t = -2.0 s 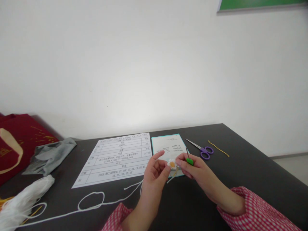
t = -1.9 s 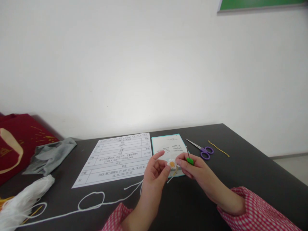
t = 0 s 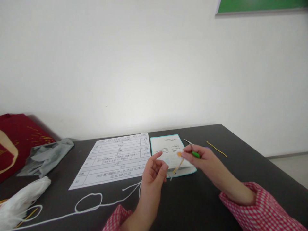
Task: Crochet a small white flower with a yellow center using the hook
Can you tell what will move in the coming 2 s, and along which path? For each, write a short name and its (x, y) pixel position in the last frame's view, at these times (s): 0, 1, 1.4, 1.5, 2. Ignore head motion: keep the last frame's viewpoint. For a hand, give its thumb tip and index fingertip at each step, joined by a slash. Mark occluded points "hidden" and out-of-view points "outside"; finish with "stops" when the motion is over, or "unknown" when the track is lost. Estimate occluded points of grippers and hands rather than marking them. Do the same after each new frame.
small white crochet flower with yellow center: (180, 155) (222, 140) stops
green-handled crochet hook: (196, 155) (232, 138) (234, 137) (235, 137) (229, 139)
left hand: (167, 163)/(162, 154) (171, 167)/(170, 159) (137, 144)/(138, 137) (133, 143)/(134, 137) (144, 176)/(143, 170)
right hand: (180, 153)/(183, 158) (224, 139)/(225, 138) (230, 140)/(232, 138) (230, 141)/(232, 138) (220, 132)/(221, 131)

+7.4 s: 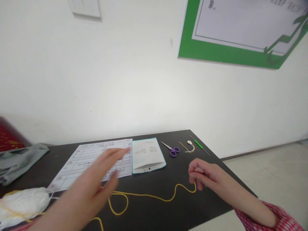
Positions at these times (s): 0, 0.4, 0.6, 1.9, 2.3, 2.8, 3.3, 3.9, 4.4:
yellow yarn: (176, 189) (151, 169) (156, 160) (163, 174) (169, 163) (161, 169) (157, 163) (158, 165) (156, 167)
left hand: (118, 172)/(125, 154) (133, 139)/(147, 143) (154, 161)/(163, 169) (150, 139)/(165, 137) (171, 169)/(179, 168) (163, 162)/(162, 153) (162, 162)/(161, 154) (163, 163)/(164, 160) (162, 165)/(161, 160)
right hand: (190, 174)/(190, 176) (173, 167)/(170, 169) (168, 168)/(167, 172) (180, 164)/(177, 167) (173, 166)/(174, 173) (164, 178)/(163, 182) (173, 159)/(172, 158) (165, 164)/(167, 172) (175, 164)/(173, 162)

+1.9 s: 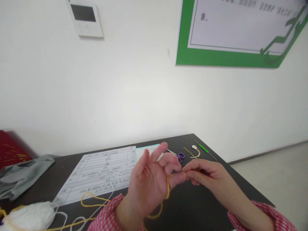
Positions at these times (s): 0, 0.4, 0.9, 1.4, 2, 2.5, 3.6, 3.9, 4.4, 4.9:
green-handled crochet hook: (204, 149) (204, 149) (204, 149) (204, 149) (204, 149) (204, 149) (175, 161) (178, 170) (172, 180) (173, 187)
yellow yarn: (168, 185) (175, 171) (166, 178) (162, 171) (164, 174) (161, 176) (144, 172) stops
left hand: (154, 148)/(168, 146) (176, 179)/(185, 177) (168, 170)/(167, 160) (167, 171)/(166, 161) (168, 172)/(169, 168) (167, 173)/(166, 168) (152, 169)/(151, 163) (151, 169)/(151, 161) (152, 171)/(152, 162) (152, 171)/(152, 164)
right hand: (185, 172)/(183, 175) (178, 175)/(181, 182) (171, 188)/(169, 192) (178, 167)/(177, 165) (170, 172)/(173, 180) (181, 172)/(178, 170) (171, 153)/(166, 163) (166, 175)/(163, 170) (163, 179)/(158, 178) (162, 181)/(157, 180)

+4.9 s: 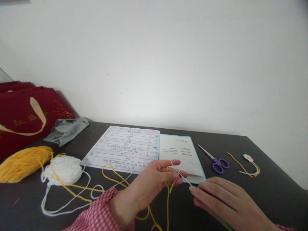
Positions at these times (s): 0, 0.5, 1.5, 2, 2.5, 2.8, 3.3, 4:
green-handled crochet hook: (222, 221) (236, 223) (195, 215) (208, 213) (242, 199) (221, 186) (207, 228) (229, 216)
yellow yarn: (172, 173) (178, 187) (177, 183) (180, 182) (183, 190) (177, 176) stops
left hand: (184, 176)/(183, 163) (188, 199)/(191, 183) (184, 184)/(181, 160) (180, 188)/(191, 170) (181, 193)/(200, 185) (181, 183)/(185, 161) (186, 187)/(180, 160) (184, 185)/(179, 160)
right hand: (201, 202)/(190, 192) outside/(200, 208) (185, 201)/(184, 207) (207, 226)/(190, 210) (221, 182)/(213, 206) (208, 172)/(199, 189) (187, 201)/(185, 208) (203, 194)/(196, 204)

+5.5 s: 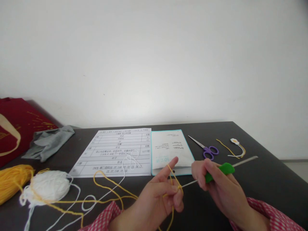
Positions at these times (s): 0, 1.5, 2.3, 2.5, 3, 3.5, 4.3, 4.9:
green-handled crochet hook: (220, 171) (221, 195) (260, 215) (247, 196) (227, 178) (228, 178) (214, 167) (233, 195)
yellow yarn: (175, 180) (173, 176) (179, 195) (180, 196) (178, 190) (178, 190) (179, 185) (173, 180)
left hand: (179, 191)/(180, 159) (179, 182)/(173, 156) (175, 197)/(198, 188) (175, 199)/(198, 188) (183, 194)/(198, 182) (182, 192)/(197, 185) (181, 188)/(194, 175) (177, 187)/(177, 154)
right hand: (205, 160)/(203, 189) (195, 183)/(193, 202) (233, 209)/(216, 224) (224, 184)/(214, 212) (213, 165)/(205, 193) (210, 167)/(203, 193) (199, 154)/(198, 176) (203, 184)/(192, 183)

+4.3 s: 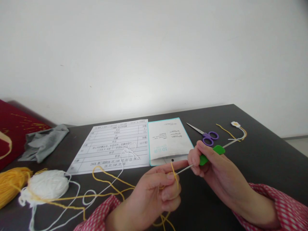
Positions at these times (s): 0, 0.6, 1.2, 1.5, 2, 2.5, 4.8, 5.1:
green-handled crochet hook: (213, 154) (234, 184) (201, 175) (202, 176) (200, 166) (200, 163) (203, 167) (199, 177)
yellow yarn: (175, 176) (170, 170) (169, 164) (169, 163) (168, 163) (161, 158) (164, 156) (154, 200)
left hand: (177, 178)/(191, 164) (174, 177)/(174, 143) (180, 174)/(160, 145) (167, 156)/(168, 148) (161, 149)/(159, 139) (147, 141)/(143, 130) unknown
right hand: (196, 142)/(196, 165) (201, 174)/(189, 174) (176, 171)/(181, 175) (182, 170)/(182, 175) (175, 169)/(181, 166) (175, 167)/(181, 163) (183, 153)/(180, 156) (175, 162)/(174, 167)

